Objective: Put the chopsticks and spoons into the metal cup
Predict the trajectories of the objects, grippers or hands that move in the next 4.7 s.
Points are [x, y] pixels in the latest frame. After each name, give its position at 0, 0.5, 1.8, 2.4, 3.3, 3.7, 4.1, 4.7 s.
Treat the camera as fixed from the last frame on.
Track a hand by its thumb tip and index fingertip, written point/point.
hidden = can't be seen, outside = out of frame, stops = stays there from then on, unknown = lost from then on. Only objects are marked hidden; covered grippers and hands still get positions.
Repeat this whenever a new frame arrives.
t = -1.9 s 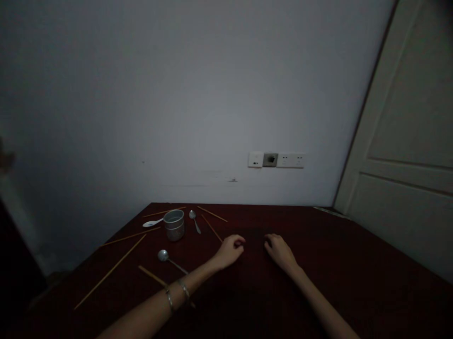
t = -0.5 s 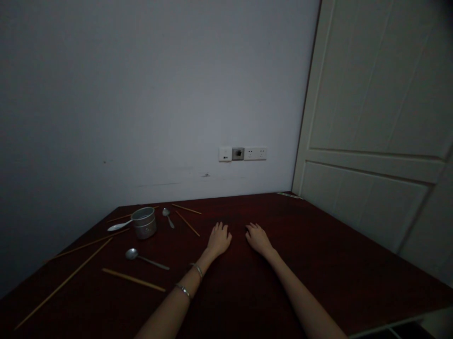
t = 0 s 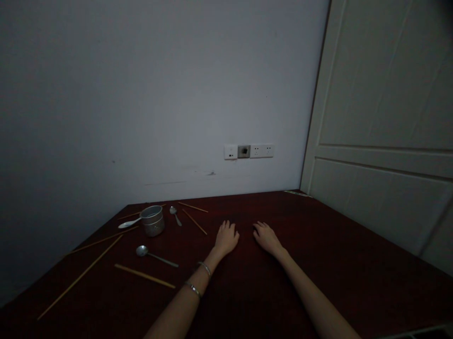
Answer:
light wooden chopstick: [84, 273] [84, 273] [79, 273] [190, 241] [226, 246] [227, 249] [226, 259] [227, 269]
light wooden chopstick: [144, 276] [144, 276] [142, 263] [205, 243] [229, 246] [230, 248] [229, 258] [230, 268]
left hand: [237, 232]/[234, 225] [218, 219]/[219, 220] [101, 253]/[97, 256] [195, 223]/[196, 224] [226, 228]/[225, 231] [225, 223]/[223, 228] [226, 233]/[225, 235] [225, 237]/[224, 235]
right hand: [255, 231]/[253, 225] [234, 230]/[230, 228] [147, 265]/[146, 266] [202, 229]/[203, 229] [224, 233]/[225, 232] [224, 237]/[226, 235] [222, 247]/[223, 242] [225, 252]/[225, 253]

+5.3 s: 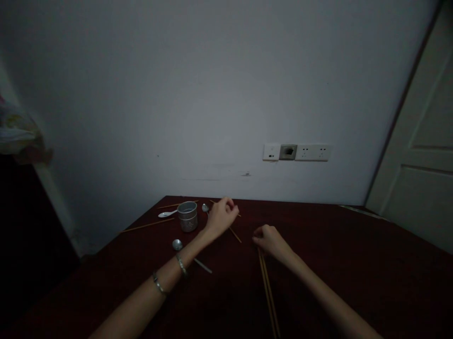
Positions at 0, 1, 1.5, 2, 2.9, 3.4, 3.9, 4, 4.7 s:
brown wooden chopstick: [150, 224] [152, 223] [142, 195] [236, 219] [271, 258] [275, 269] [277, 269] [278, 273] [275, 282]
brown wooden chopstick: [231, 230] [224, 222] [239, 217] [255, 221] [275, 259] [279, 270] [281, 271] [282, 275] [279, 283]
left hand: [236, 208]/[234, 208] [155, 224]/[158, 225] [143, 188]/[142, 186] [239, 200]/[237, 202] [277, 237]/[273, 236] [281, 248]/[278, 249] [282, 249]/[277, 251] [279, 247]/[276, 251] [248, 231]/[250, 235]
right hand: [256, 239]/[253, 241] [226, 221]/[225, 222] [236, 210]/[235, 211] [255, 213]/[253, 213] [273, 244]/[273, 245] [272, 254]/[276, 259] [274, 256]/[279, 265] [277, 262]/[281, 267] [277, 273]/[277, 273]

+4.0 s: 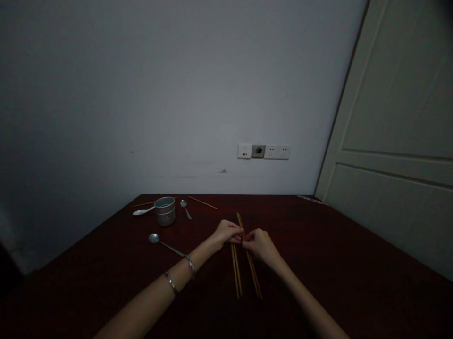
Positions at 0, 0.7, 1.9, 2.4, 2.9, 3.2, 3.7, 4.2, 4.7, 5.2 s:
brown wooden chopstick: [248, 255] [245, 264] stops
brown wooden chopstick: [251, 255] [248, 264] stops
wooden chopstick: [154, 202] [154, 202] [154, 202] [157, 201] [158, 180] [158, 165] [212, 168] [238, 210] [242, 218] [242, 219]
wooden chopstick: [203, 202] [203, 202] [203, 202] [203, 202] [207, 196] [218, 185] [237, 185] [242, 210] [244, 217] [244, 219]
left hand: [245, 230]/[243, 233] [222, 221]/[223, 224] [159, 188]/[160, 188] [155, 202]/[156, 204] unknown
right hand: [243, 242]/[246, 246] [243, 251]/[244, 251] [211, 201]/[210, 202] [203, 201]/[203, 203] [208, 196]/[208, 198] [219, 186]/[218, 187] [236, 182]/[236, 184] [242, 206]/[242, 208] [242, 213]/[243, 214] [242, 216]/[243, 216]

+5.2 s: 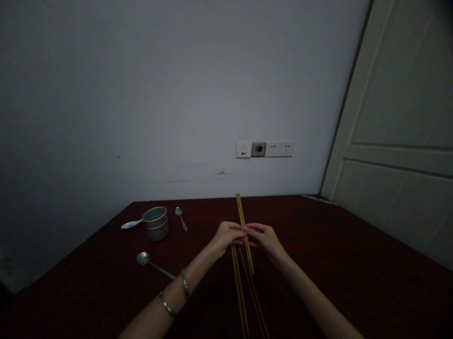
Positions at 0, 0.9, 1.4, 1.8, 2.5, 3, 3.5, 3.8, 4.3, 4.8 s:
wooden chopstick: [244, 234] [262, 259] [260, 277] [259, 280] stops
wooden chopstick: [246, 234] [264, 258] [262, 276] [262, 279] stops
long metal spoon: [156, 266] [156, 266] [156, 266] [156, 266] [156, 266] [156, 266] [160, 272] [161, 271] [185, 236] [236, 236]
left hand: [248, 235]/[247, 233] [245, 230]/[243, 231] [229, 226]/[228, 227] [229, 228]/[227, 229] [232, 227]/[230, 229] [196, 222]/[199, 223] [151, 270]/[157, 270] [156, 271]/[157, 274] [183, 242]/[184, 242] [241, 235]/[237, 234]
right hand: [244, 229]/[245, 228] [253, 230]/[257, 234] [250, 249]/[253, 247] [252, 253]/[253, 249] [251, 251]/[254, 251] [253, 244]/[254, 250] [254, 246]/[252, 249] [255, 246]/[253, 249] [250, 231]/[247, 233] [242, 206]/[242, 203]

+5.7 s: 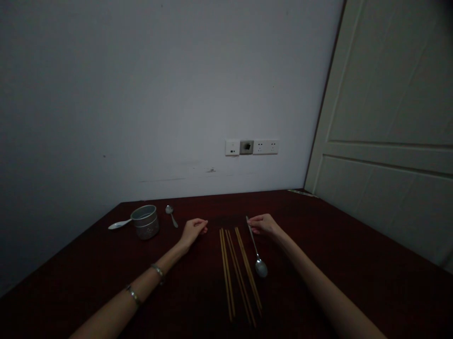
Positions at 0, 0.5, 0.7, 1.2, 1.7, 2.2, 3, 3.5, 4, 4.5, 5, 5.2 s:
long metal spoon: [256, 249] [255, 256] stops
small metal spoon: [172, 216] [172, 216] [172, 216] [172, 216] [172, 216] [172, 216] [174, 219] [195, 213] [224, 205] [229, 211] [230, 220] [230, 220]
left hand: [209, 221]/[208, 225] [209, 226]/[208, 230] [209, 225]/[208, 230] [208, 226]/[208, 232] [186, 216]/[191, 213] [174, 218]/[176, 220] [175, 220]/[177, 222] unknown
right hand: [247, 222]/[248, 223] [245, 232]/[247, 233] [245, 234]/[248, 235] [246, 235]/[249, 237] [250, 224]/[253, 228] [253, 225]/[254, 227] [253, 225]/[254, 228] [252, 222]/[253, 225] [232, 211]/[231, 207] [231, 218]/[228, 217] stops

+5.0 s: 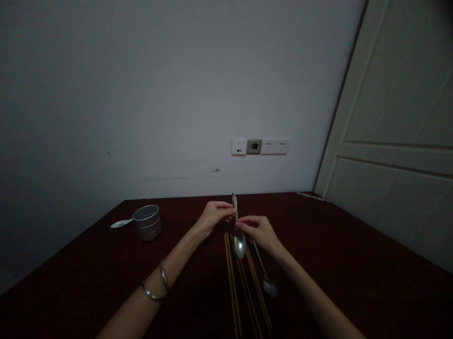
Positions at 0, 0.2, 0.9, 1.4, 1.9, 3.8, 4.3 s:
small metal spoon: [237, 225] [237, 225] [253, 233] [272, 255] stops
left hand: [237, 211]/[236, 210] [237, 213]/[235, 212] [240, 213]/[239, 214] [228, 212]/[228, 216] [227, 214]/[228, 218] [126, 194]/[129, 190] unknown
right hand: [237, 224]/[235, 225] [237, 225]/[235, 225] [251, 229]/[251, 232] [272, 251]/[273, 254] [273, 255]/[275, 254] unknown

